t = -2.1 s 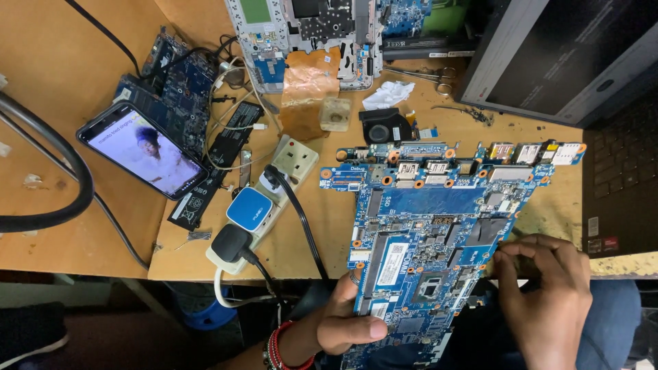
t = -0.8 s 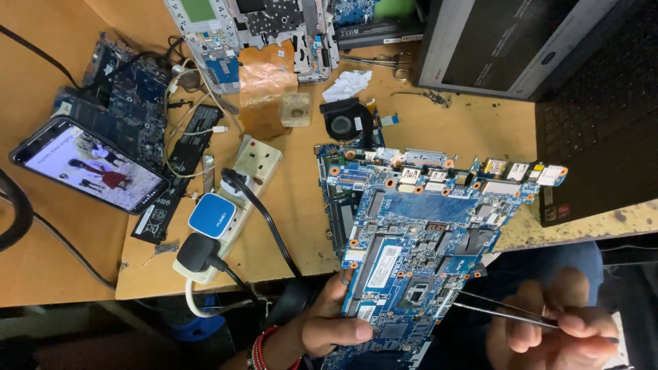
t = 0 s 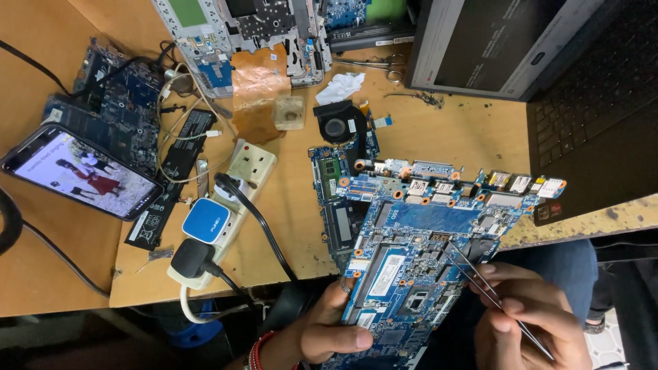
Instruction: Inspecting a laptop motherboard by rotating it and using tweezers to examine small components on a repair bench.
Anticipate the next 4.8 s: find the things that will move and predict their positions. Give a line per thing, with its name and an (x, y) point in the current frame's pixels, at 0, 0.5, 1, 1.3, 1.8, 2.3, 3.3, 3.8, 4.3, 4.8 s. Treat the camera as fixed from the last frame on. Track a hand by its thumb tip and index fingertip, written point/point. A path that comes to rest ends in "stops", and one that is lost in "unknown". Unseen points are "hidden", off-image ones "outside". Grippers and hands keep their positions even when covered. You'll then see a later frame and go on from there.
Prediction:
metal tweezers: (501, 301) (500, 304) (496, 298) (496, 298) (497, 298) (500, 297) (504, 296) (503, 295) (509, 308) (509, 313)
left hand: (365, 332)/(389, 270) (363, 335)/(385, 270) (363, 333)/(374, 268) (365, 331)/(378, 266) (366, 332)/(386, 268) (366, 331)/(383, 270) (370, 330)/(389, 269) (365, 330)/(385, 272) (353, 341)/(357, 280) (354, 345)/(362, 282)
right hand: (503, 314)/(509, 306) (505, 316)/(509, 308) (496, 310)/(506, 303) (495, 310)/(504, 302) (499, 314)/(508, 302) (503, 314)/(512, 303) (507, 308)/(513, 301) (508, 310)/(515, 302) (519, 327)/(523, 316) (515, 329)/(523, 322)

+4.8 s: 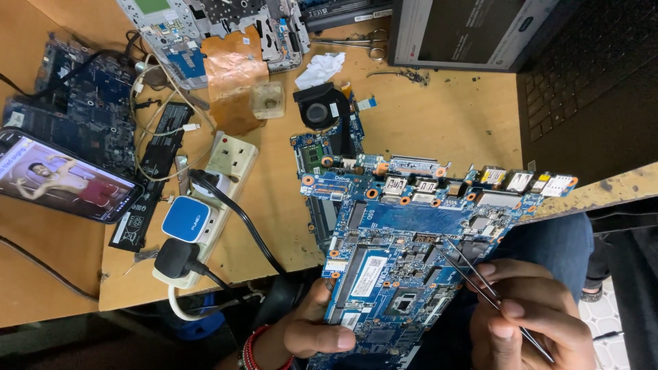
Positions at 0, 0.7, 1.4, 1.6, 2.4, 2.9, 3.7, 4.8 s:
stacked blue laptop motherboards: (414, 267) (415, 268) (416, 255) (417, 262) (418, 264) (419, 265) (422, 268) (380, 253)
metal tweezers: (499, 302) (498, 301) (505, 304) (503, 286) (502, 281) (502, 283) (504, 284) (502, 274)
left hand: (344, 338)/(350, 275) (349, 338)/(370, 265) (361, 331)/(390, 277) (361, 331)/(391, 272) (359, 332)/(382, 263) (357, 332)/(380, 264) (355, 332)/(371, 267) (330, 326)/(326, 262)
right hand: (504, 320)/(513, 311) (506, 322)/(513, 309) (511, 320)/(516, 309) (510, 304)/(518, 295) (512, 304)/(515, 290) (509, 304)/(514, 292) (517, 306)/(520, 293) (517, 297)/(522, 283)

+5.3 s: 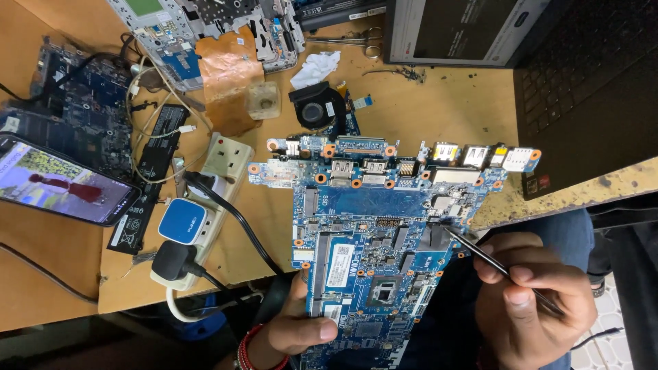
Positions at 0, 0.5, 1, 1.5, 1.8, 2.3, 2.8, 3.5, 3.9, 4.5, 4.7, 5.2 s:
metal tweezers: (502, 269) (493, 281) (495, 280) (515, 268) (515, 277) (501, 270) (504, 267) (517, 267) (514, 262) (513, 258) (526, 258) (544, 257)
right hand: (515, 293)/(521, 283) (504, 301)/(507, 289) (506, 299)/(511, 288) (522, 283)/(530, 280) (520, 294)/(533, 289) (507, 286)/(516, 283) (510, 283)/(519, 278) (520, 282)/(532, 279) (519, 282)/(531, 277) (522, 275)/(531, 273) (532, 277)/(545, 273) (580, 304)/(564, 269)

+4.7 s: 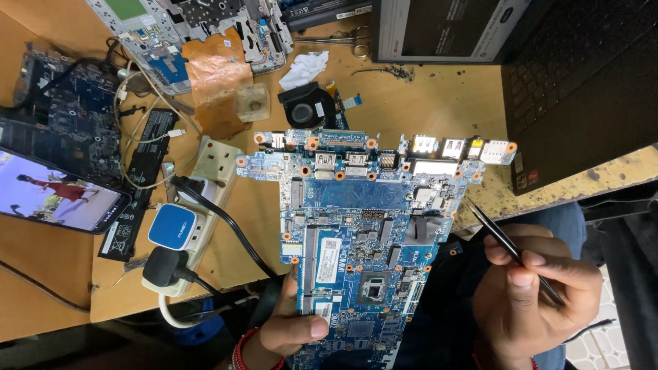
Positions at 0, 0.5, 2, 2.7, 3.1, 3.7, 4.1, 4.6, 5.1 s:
stacked blue laptop motherboards: (368, 248) (382, 255) (371, 246) (368, 242) (366, 240) (367, 240) (368, 238) (372, 234) (372, 233)
metal tweezers: (515, 253) (532, 252) (522, 249) (507, 252) (507, 250) (503, 247) stops
left hand: (319, 326)/(306, 264) (326, 329)/(318, 264) (322, 326)/(312, 282) (319, 322)/(299, 270) (321, 319)/(309, 255) (322, 318)/(316, 252) (325, 319)/(302, 267) (330, 315)/(317, 250) (330, 312)/(312, 250)
right hand: (521, 272)/(534, 267) (568, 298)/(553, 263) (546, 276)/(537, 257) (514, 271)/(522, 259) (515, 270)/(523, 258) (516, 270)/(518, 254) (512, 270)/(516, 251) (508, 266)/(514, 249) (508, 266)/(514, 248)

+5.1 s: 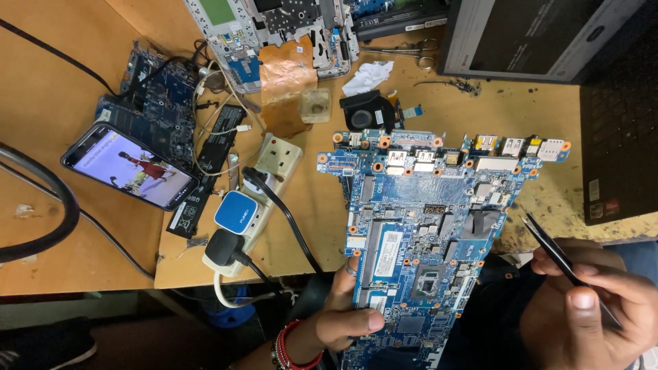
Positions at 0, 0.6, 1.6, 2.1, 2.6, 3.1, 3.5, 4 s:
stacked blue laptop motherboards: (426, 242) (426, 241) (406, 222) (382, 199) (402, 208) (405, 209) (396, 213) (417, 247)
metal tweezers: (571, 271) (567, 270) (553, 261) (478, 259) (462, 263) (488, 288) (506, 265) (566, 236)
left hand: (375, 314)/(363, 251) (375, 315)/(365, 250) (366, 303)/(359, 257) (357, 283)/(358, 269) (378, 273)/(344, 220) (364, 264)/(344, 210) (363, 256)/(333, 201) (372, 270)/(344, 209)
right hand: (580, 295)/(587, 278) (577, 295)/(581, 273) (559, 278)/(568, 269) (477, 269)/(471, 249) (452, 272)/(465, 263) (460, 281)/(473, 280) (500, 284)/(506, 258) (561, 257)/(578, 232)

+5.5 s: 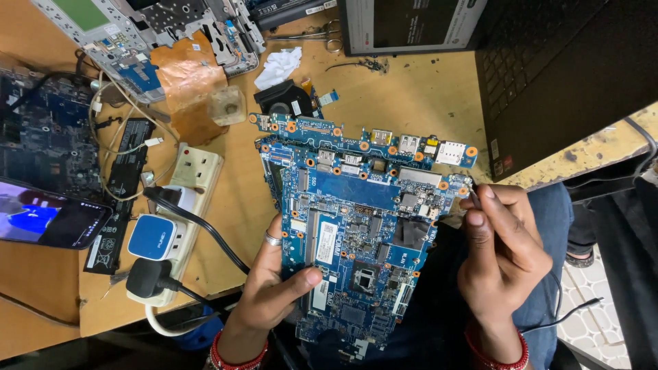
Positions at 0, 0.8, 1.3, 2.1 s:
metal tweezers: (476, 200) (501, 214) (498, 214) (493, 194)
right hand: (472, 211)/(483, 189) (509, 224)/(519, 209) (501, 219)/(506, 208) (488, 206)/(503, 191)

